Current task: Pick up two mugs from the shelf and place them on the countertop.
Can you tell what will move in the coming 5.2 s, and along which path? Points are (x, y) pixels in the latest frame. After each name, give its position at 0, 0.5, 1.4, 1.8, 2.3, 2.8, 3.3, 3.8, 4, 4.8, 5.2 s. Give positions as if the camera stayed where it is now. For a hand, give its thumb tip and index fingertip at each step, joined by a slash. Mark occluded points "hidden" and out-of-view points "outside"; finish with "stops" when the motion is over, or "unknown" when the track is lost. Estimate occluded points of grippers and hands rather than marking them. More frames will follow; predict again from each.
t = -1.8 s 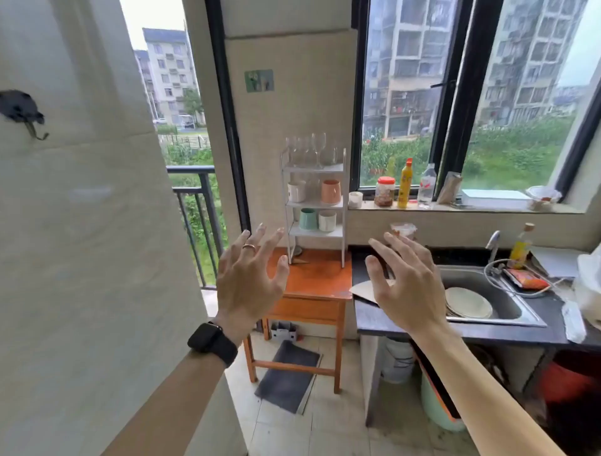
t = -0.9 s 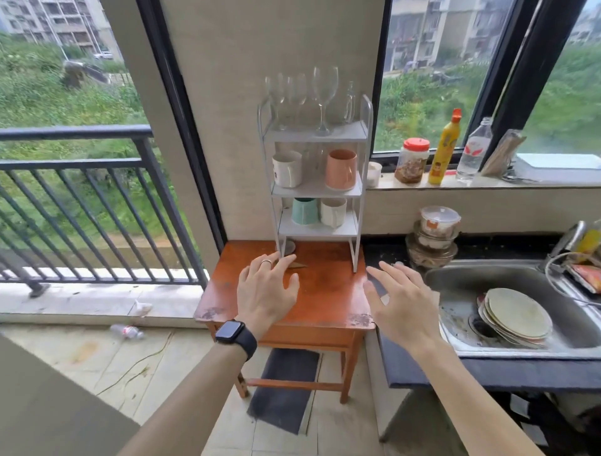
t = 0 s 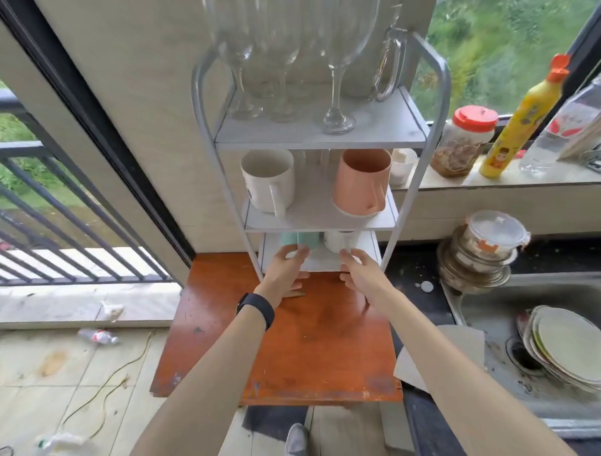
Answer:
mint green mug: (301, 241) (304, 248) outside hidden hidden hidden hidden hidden hidden hidden hidden
white mug with small print: (341, 241) (342, 247) outside hidden hidden hidden hidden hidden hidden hidden hidden
left hand: (308, 245)/(301, 246) (298, 245)/(307, 257) outside unknown
right hand: (341, 247)/(347, 251) (351, 247)/(339, 264) outside unknown

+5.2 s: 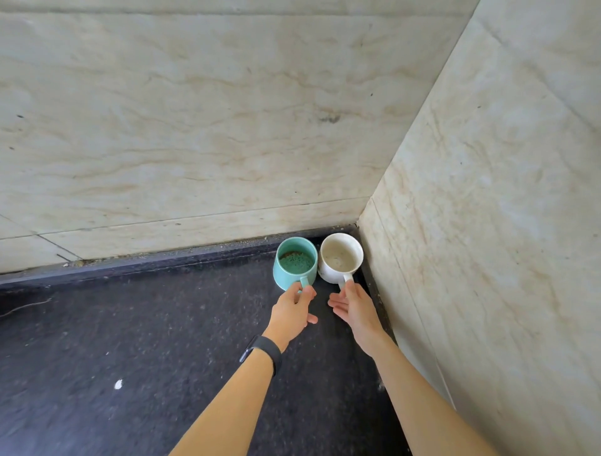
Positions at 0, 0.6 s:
right hand: (349, 282)/(338, 298) (344, 272)/(332, 279)

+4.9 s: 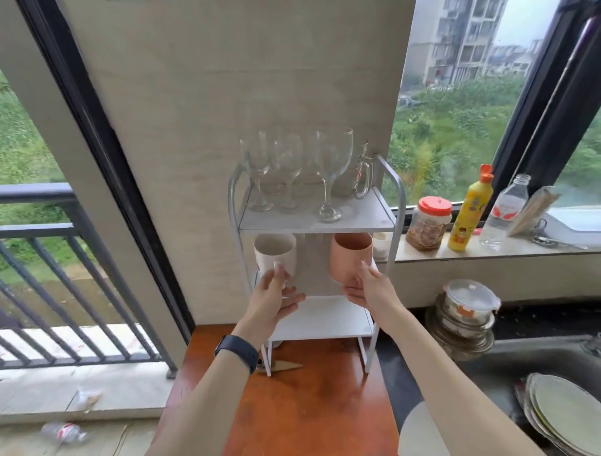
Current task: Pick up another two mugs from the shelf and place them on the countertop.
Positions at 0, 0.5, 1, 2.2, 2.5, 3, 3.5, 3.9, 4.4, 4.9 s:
white mug: (275, 256) (301, 283) (542, 387) hidden hidden hidden hidden hidden hidden hidden
salmon pink mug: (350, 258) (364, 303) outside hidden hidden hidden hidden hidden hidden hidden
left hand: (282, 266)/(292, 278) (300, 308)/(307, 316) (563, 431)/outside unknown
right hand: (359, 261)/(349, 272) (376, 322)/(359, 332) outside unknown

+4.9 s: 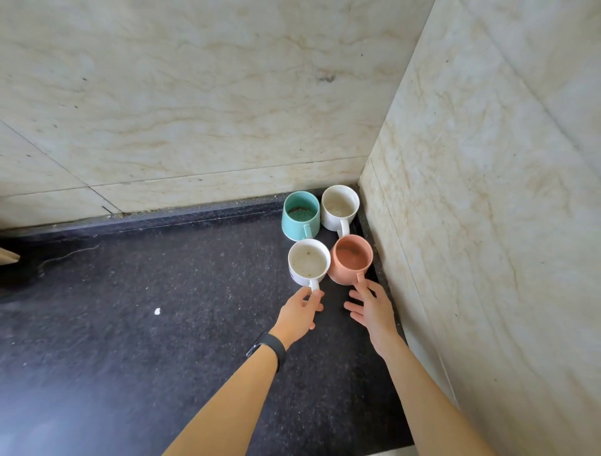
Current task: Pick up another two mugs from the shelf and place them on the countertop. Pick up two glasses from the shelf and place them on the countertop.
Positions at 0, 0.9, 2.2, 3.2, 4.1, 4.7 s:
left hand: (319, 290)/(320, 291) outside unknown
right hand: (357, 277)/(357, 280) outside unknown

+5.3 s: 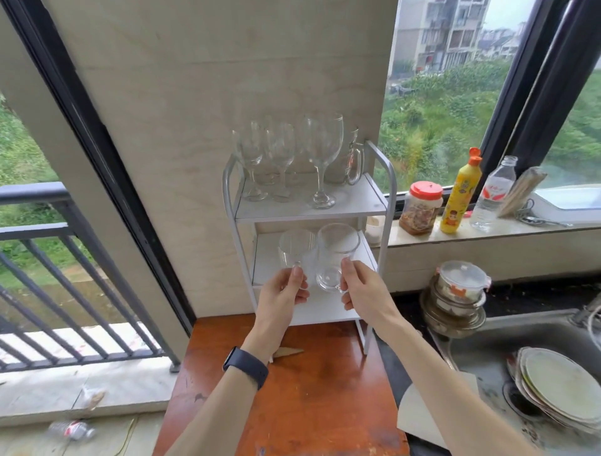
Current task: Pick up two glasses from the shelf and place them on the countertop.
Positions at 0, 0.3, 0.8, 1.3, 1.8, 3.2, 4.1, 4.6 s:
ribbed glass cup: (298, 254) (352, 288) outside hidden hidden hidden hidden hidden
smooth clear glass mug: (336, 256) (399, 315) outside hidden hidden hidden hidden hidden
left hand: (299, 269)/(305, 276) (350, 307)/(359, 318) outside unknown
right hand: (345, 257)/(342, 282) (416, 322)/(414, 355) outside unknown

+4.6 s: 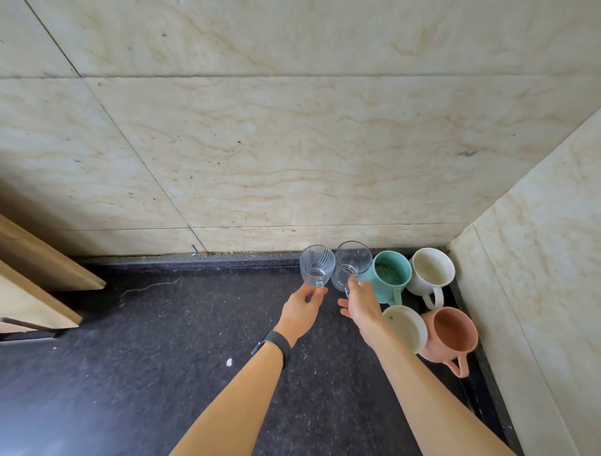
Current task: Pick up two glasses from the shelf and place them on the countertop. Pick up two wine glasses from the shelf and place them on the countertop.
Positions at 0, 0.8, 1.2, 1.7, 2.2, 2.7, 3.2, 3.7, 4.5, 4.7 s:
ribbed glass cup: (317, 264) (316, 288) (316, 288) hidden hidden hidden hidden hidden hidden hidden
smooth clear glass mug: (351, 265) (353, 289) (353, 289) hidden hidden hidden hidden hidden hidden hidden
left hand: (323, 287)/(325, 289) (190, 430)/(191, 355) unknown
right hand: (350, 277)/(346, 285) (384, 425)/(380, 362) unknown

